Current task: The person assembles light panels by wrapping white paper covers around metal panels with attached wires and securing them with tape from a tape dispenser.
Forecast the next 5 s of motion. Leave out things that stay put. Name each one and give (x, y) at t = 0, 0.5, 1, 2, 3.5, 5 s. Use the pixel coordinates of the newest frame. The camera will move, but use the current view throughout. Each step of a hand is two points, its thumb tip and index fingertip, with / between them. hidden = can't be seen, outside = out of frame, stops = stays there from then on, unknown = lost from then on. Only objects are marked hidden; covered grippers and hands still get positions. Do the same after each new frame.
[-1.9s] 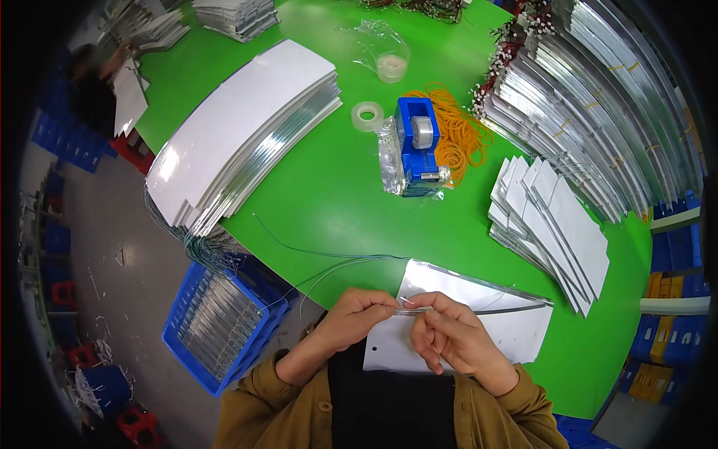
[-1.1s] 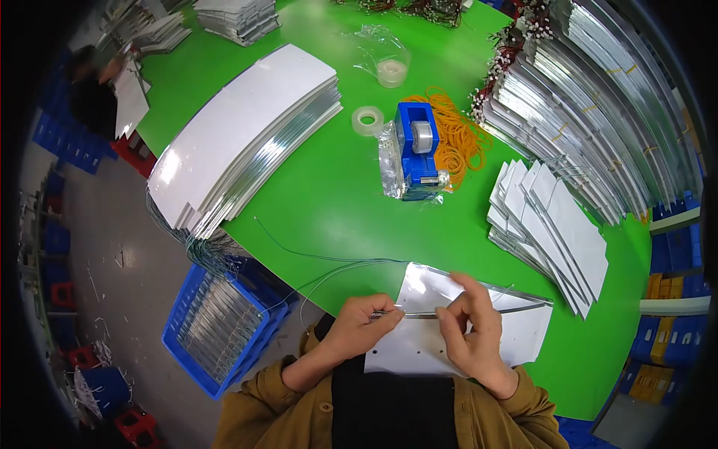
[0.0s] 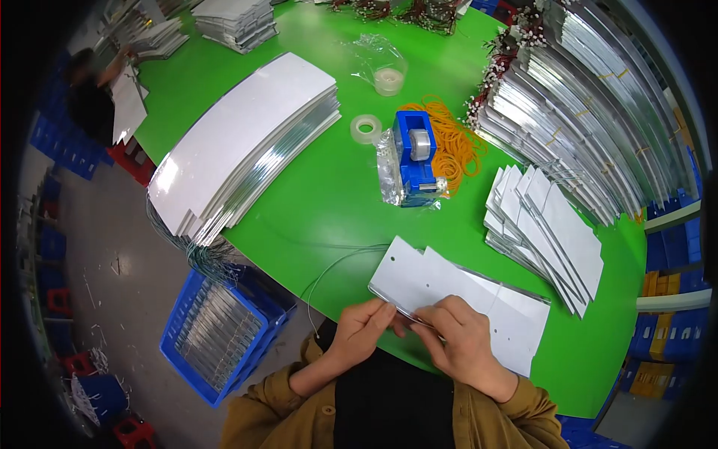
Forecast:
white-covered metal panel with wire: (458, 301) (461, 296) (456, 308) (440, 314) stops
left hand: (396, 314)/(403, 320) (395, 309)/(399, 319) (401, 316)/(399, 324) (389, 302)/(387, 281) (389, 301)/(390, 288) (392, 300)/(390, 291)
right hand: (421, 326)/(420, 319) (420, 322)/(418, 319) (420, 307)/(418, 304) (432, 181)/(433, 181) (441, 297)/(442, 266) (432, 308)/(429, 278)

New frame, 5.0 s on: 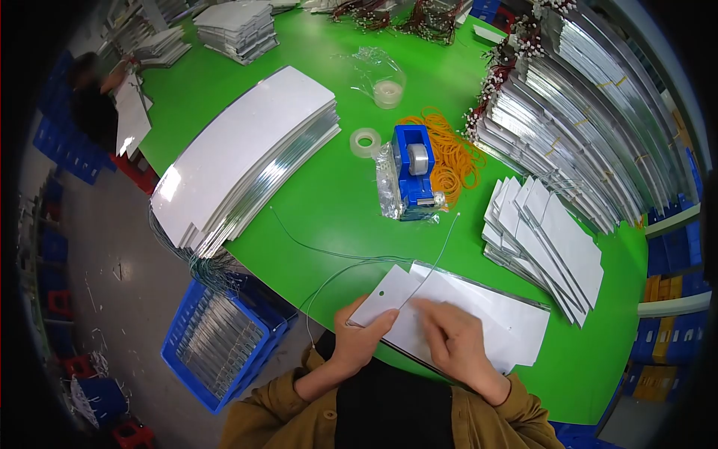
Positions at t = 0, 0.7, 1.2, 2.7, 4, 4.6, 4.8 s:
white-covered metal panel with wire: (435, 326) (520, 272) (558, 249) stops
white-covered metal panel with wire: (510, 320) (510, 320) (479, 318) (466, 360) (441, 343) stops
left hand: (390, 313)/(389, 304) (391, 321)/(402, 306) (380, 314)/(389, 297) (400, 337)/(402, 339) (381, 317)/(387, 320) (382, 310)/(389, 315) (379, 319)/(390, 319)
right hand: (430, 321)/(426, 292) (518, 231)/(535, 231) (435, 306)/(457, 272) (436, 344)/(432, 344) (439, 193)/(439, 193) (448, 215)/(446, 222) (463, 255)/(454, 258)

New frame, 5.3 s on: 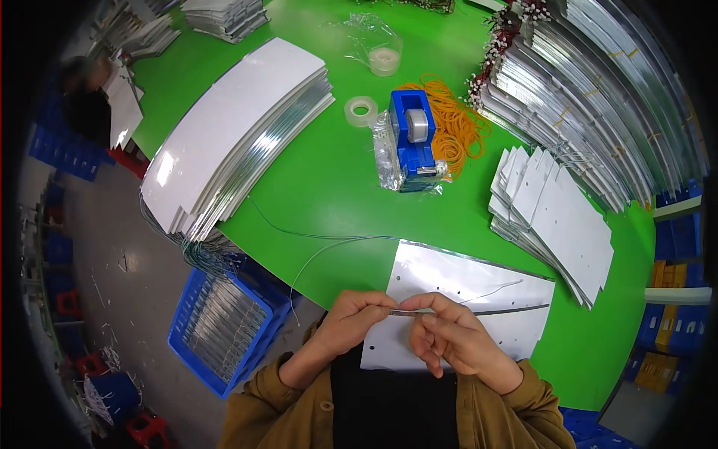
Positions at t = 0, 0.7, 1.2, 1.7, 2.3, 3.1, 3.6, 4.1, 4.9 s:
white-covered metal panel with wire: (462, 314) (463, 312) (467, 313) (474, 302) (453, 285) (444, 306) (440, 305) (440, 305) (435, 296)
left hand: (385, 307)/(399, 310) (394, 310)/(397, 317) (393, 310)/(396, 315) (381, 295)/(384, 287) (388, 299)/(393, 299) (386, 306)/(386, 299) (382, 292)/(385, 270) (380, 296)/(382, 265) (377, 291)/(380, 271)
right hand: (426, 318)/(405, 307) (415, 329)/(401, 309) (414, 321)/(413, 316) (469, 314)/(466, 305) (408, 315)/(406, 311) (449, 260)/(444, 257) (456, 184)/(452, 175) (436, 161)/(438, 168) (419, 296)/(395, 284)

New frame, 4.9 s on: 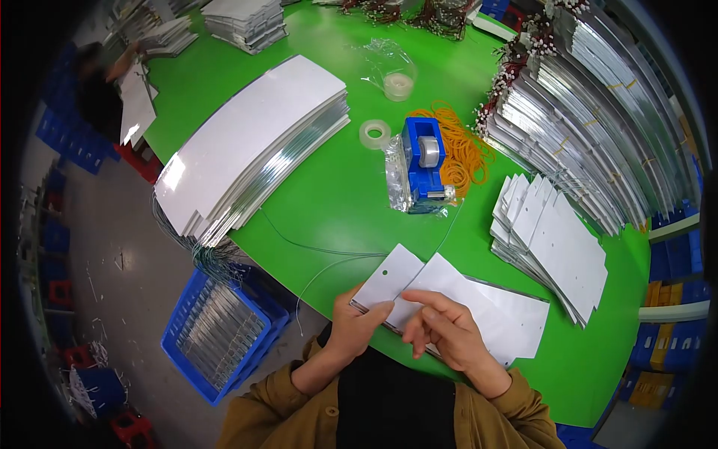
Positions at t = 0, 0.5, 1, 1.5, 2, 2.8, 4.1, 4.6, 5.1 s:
white-covered metal panel with wire: (440, 311) (440, 313) (436, 319) (558, 245) stops
white-covered metal panel with wire: (516, 320) (516, 320) (516, 320) (516, 320) (471, 311) (472, 332) (485, 363) (464, 356) (450, 341)
left hand: (385, 305)/(388, 287) (387, 305)/(389, 290) (388, 311)/(391, 297) (394, 309)/(403, 288) (381, 302)/(388, 284) (383, 304)/(393, 290) (407, 329)/(418, 328) (395, 328)/(405, 330) (386, 311)/(392, 315)
right hand: (426, 310)/(403, 299) (423, 322)/(411, 291) (412, 280)/(434, 266) (493, 258)/(527, 209) (424, 303)/(451, 265) (417, 319)/(441, 297) (376, 354)/(378, 343) (433, 335)/(431, 335) (463, 211)/(465, 211)

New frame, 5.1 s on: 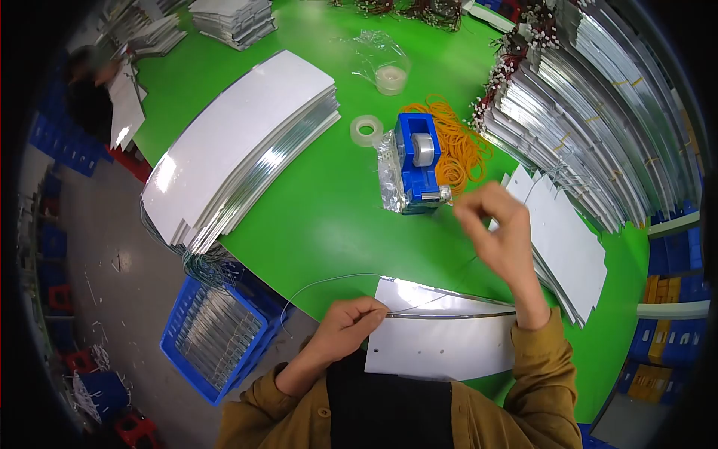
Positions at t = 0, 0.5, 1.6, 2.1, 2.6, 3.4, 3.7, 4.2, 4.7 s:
white-covered metal panel with wire: (447, 347) (439, 343) (463, 328) (460, 328) (467, 331) (451, 307) (451, 310) (449, 320) (438, 325)
left hand: (380, 316)/(387, 320) (377, 311)/(385, 313) (389, 326)/(401, 331) (395, 333)/(395, 340) (391, 342)/(392, 345) (390, 325)/(392, 337) (391, 323)/(392, 333) (396, 330)/(392, 336) (382, 313)/(385, 297)
right hand: (460, 214)/(462, 215) (443, 183)/(444, 191) (423, 334)/(405, 327) (427, 343)/(422, 326) (415, 342)/(414, 340) (410, 340)/(411, 339) (410, 333)/(410, 330) (422, 315)/(417, 310) (454, 252)/(447, 245)

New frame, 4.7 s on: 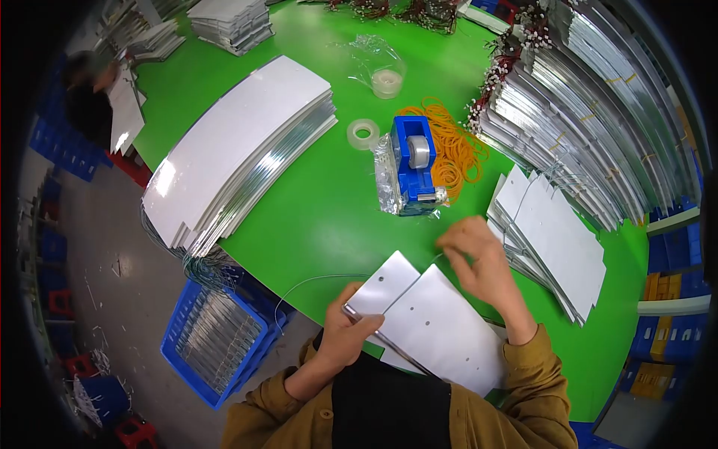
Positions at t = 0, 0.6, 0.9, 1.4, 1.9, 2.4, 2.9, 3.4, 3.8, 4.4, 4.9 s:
white-covered metal panel with wire: (435, 326) (432, 325) (432, 324) (429, 316) (430, 322) (430, 326) (557, 245) stops
white-covered metal panel with wire: (402, 359) (402, 359) (402, 359) (402, 359) (402, 359) (402, 359) (402, 359) (426, 359) (465, 375) (457, 362) (450, 353)
left hand: (379, 314)/(382, 298) (378, 314)/(377, 284) (378, 314)/(378, 286) (377, 316)/(379, 290) (379, 312)/(380, 295) (381, 316)/(381, 302) (335, 348)/(340, 345) (331, 337)/(339, 340) (403, 332)/(412, 337) (387, 333)/(392, 335) (392, 326)/(396, 332)
right hand: (450, 252)/(443, 245) (440, 195)/(442, 203) (470, 243)/(463, 247) (420, 324)/(397, 306) (420, 324)/(420, 288) (410, 284)/(424, 271) (518, 244)/(549, 215) (398, 347)/(400, 332) (382, 354)/(379, 341) (430, 336)/(431, 337) (464, 286)/(462, 286)

